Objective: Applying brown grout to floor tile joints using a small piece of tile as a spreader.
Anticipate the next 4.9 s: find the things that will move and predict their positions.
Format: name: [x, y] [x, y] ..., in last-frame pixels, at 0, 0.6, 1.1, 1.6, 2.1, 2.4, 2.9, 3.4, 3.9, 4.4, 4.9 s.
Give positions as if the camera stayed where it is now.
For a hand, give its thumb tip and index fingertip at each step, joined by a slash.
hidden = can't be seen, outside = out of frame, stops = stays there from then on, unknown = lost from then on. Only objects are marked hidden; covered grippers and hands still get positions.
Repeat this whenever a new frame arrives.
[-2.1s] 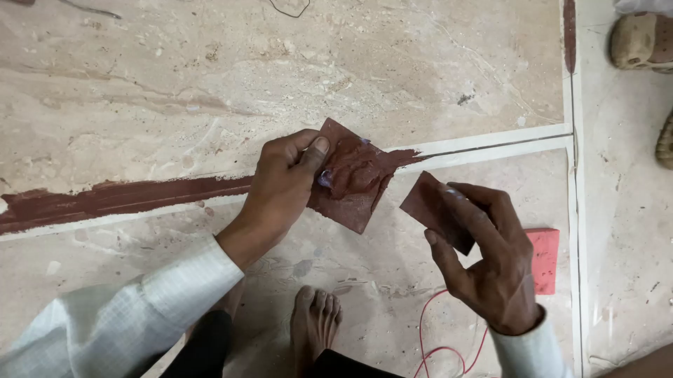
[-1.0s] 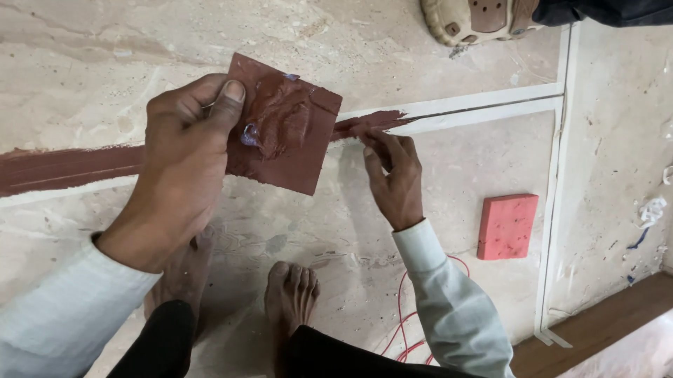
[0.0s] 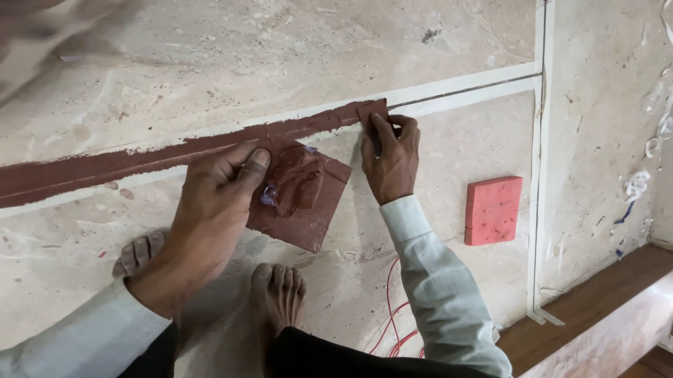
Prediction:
square tile piece with a mound of brown grout: [296, 193] [298, 193] [216, 151] [240, 164] [246, 169] [243, 169] [246, 174] [244, 171] [251, 174] [242, 167] [232, 166]
small brown rectangular tile spreader: [374, 120] [404, 127] [311, 126] [414, 108] [415, 113] [433, 121] [417, 126] [419, 117] [412, 107] [321, 126] [380, 120]
left hand: [265, 161]/[280, 151] [271, 162]/[285, 152] [152, 115]/[196, 116] [188, 126]/[228, 130] [196, 133]/[231, 135] [193, 132]/[231, 135] [194, 136]/[233, 137] [192, 135]/[231, 134] [198, 139]/[236, 137] [188, 130]/[222, 134] [173, 131]/[210, 130]
right hand: [368, 138]/[377, 114] [403, 143]/[406, 122] [335, 137]/[304, 131] [419, 118]/[405, 112] [410, 126]/[421, 103] [430, 129]/[433, 114] [408, 126]/[415, 120] [413, 126]/[418, 110] [406, 114]/[414, 98] [328, 139]/[315, 131] [387, 130]/[374, 120]

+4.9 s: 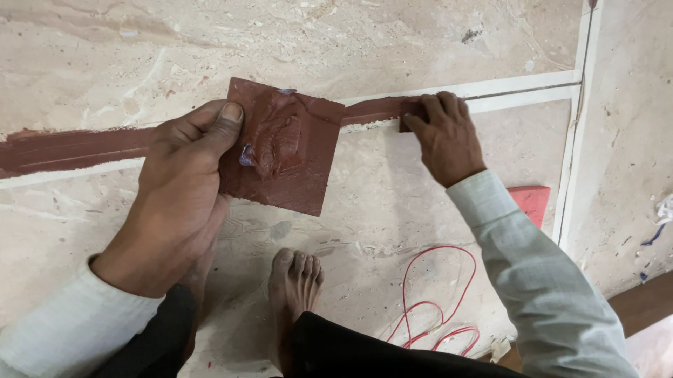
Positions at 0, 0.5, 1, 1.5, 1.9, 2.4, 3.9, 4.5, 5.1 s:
square tile piece with a mound of brown grout: [280, 145] [287, 153] [276, 143] [285, 144] [281, 144] [288, 146] [574, 168] [588, 125] [579, 104]
small brown rectangular tile spreader: [414, 117] [439, 121] [350, 135] [361, 124] [360, 118] [479, 98] [604, 258] [563, 225] [561, 223]
left hand: [230, 106]/[263, 108] [242, 113]/[272, 115] [229, 111]/[257, 116] [238, 111]/[264, 115] [234, 113]/[256, 116] [233, 105]/[253, 128] [583, 118]/[581, 132] [580, 94]/[579, 107] [567, 78]/[584, 71]
right hand: [420, 127]/[408, 117] [432, 138]/[439, 101] [332, 146]/[349, 120] [362, 144]/[362, 119] [370, 132]/[354, 118] [461, 81]/[450, 59] [572, 284]/[593, 246] [559, 232]/[565, 207] [575, 240]/[549, 213]

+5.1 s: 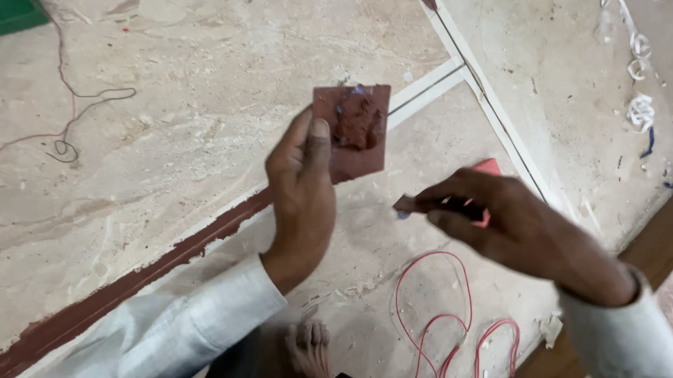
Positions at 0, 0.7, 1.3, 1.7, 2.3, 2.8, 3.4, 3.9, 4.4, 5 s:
square tile piece with a mound of brown grout: [351, 131] [240, 60] [250, 66] [248, 73] [246, 80] [244, 82] [276, 82] [299, 59] stops
small brown rectangular tile spreader: [431, 207] [378, 126] [368, 136] [346, 147] [342, 145] [381, 116] [381, 124] [387, 120] [409, 112] [415, 107]
left hand: [321, 124]/[345, 108] [219, 61]/[237, 62] [219, 44]/[248, 54] [213, 53]/[239, 55] [212, 61]/[237, 64] [210, 64]/[234, 68] [247, 65]/[267, 69] [273, 41]/[281, 53] [278, 33]/[281, 54] [274, 38]/[283, 53]
right hand: [444, 218]/[423, 202] [375, 136]/[377, 119] [367, 148]/[368, 130] [343, 158]/[348, 137] [353, 157]/[334, 141] [384, 128]/[374, 118] [379, 136]/[380, 114] [382, 129]/[387, 111] [408, 125]/[411, 103] [413, 118]/[414, 100]

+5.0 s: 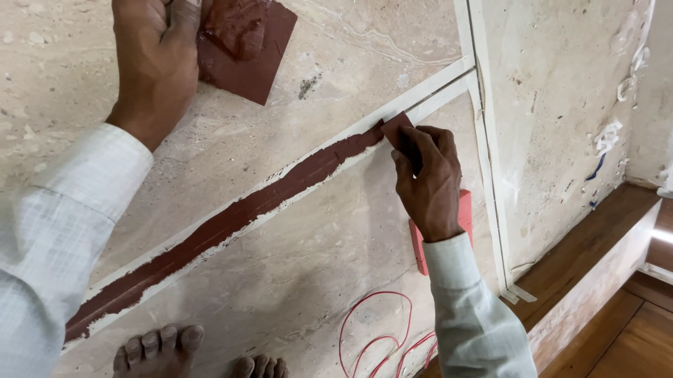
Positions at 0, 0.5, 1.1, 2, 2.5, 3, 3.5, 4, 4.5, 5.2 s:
square tile piece with a mound of brown grout: [241, 42] [239, 39] [240, 40] [236, 28] [240, 44] [245, 63] [244, 67] [238, 62] stops
small brown rectangular tile spreader: [404, 139] [362, 162] [404, 124] [414, 153] [300, 29] [296, 31] [413, 136] [401, 127] [418, 112] [436, 101]
left hand: outside/[207, 24] outside/[204, 8] outside/[193, 34] outside/[205, 17] outside/[212, 20] [227, 10]/[232, 42] [229, 18]/[226, 51] [225, 14]/[230, 44] [223, 18]/[233, 42] [223, 17]/[232, 38]
right hand: [398, 153]/[405, 129] [384, 177]/[352, 156] [411, 138]/[393, 126] [417, 170]/[416, 144] [319, 48]/[297, 27] [304, 48]/[299, 25] [408, 150]/[412, 120] [396, 138]/[394, 112] [412, 129]/[418, 102] [435, 121]/[440, 97]

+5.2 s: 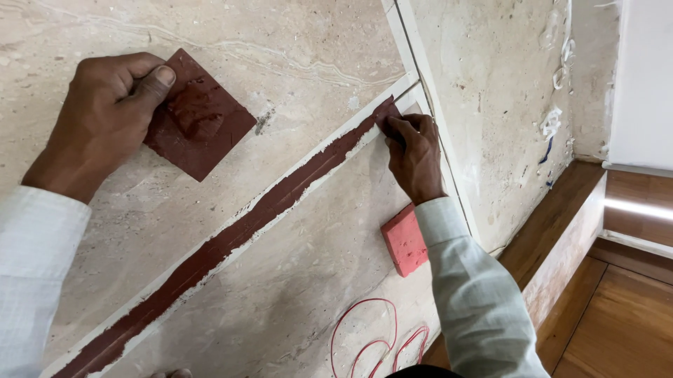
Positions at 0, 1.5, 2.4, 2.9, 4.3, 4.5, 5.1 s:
small brown rectangular tile spreader: [390, 119] [357, 85] [406, 120] [402, 111] [373, 128] [411, 103] [420, 99]
left hand: [172, 75]/[185, 90] [180, 73]/[179, 103] [169, 70]/[182, 89] [171, 75]/[181, 91] stops
right hand: [393, 137]/[393, 115] [367, 105]/[355, 80] [411, 134]/[402, 118] [402, 126]/[401, 105] [375, 141]/[363, 128] [417, 116]/[404, 106] [415, 113]/[422, 93]

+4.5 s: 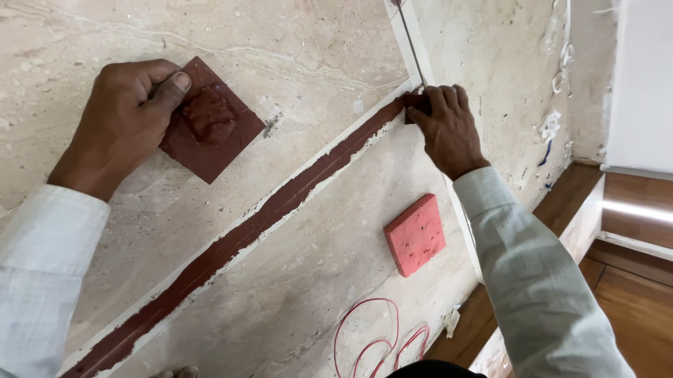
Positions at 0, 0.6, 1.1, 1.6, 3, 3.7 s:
small brown rectangular tile spreader: [416, 108] [425, 103] [421, 105] [433, 95] [436, 117] [436, 105]
right hand: [422, 120]/[410, 111] [420, 118]/[428, 98] [425, 122]/[423, 104] [437, 108]/[434, 82] [440, 127]/[436, 111] [441, 117]/[431, 101]

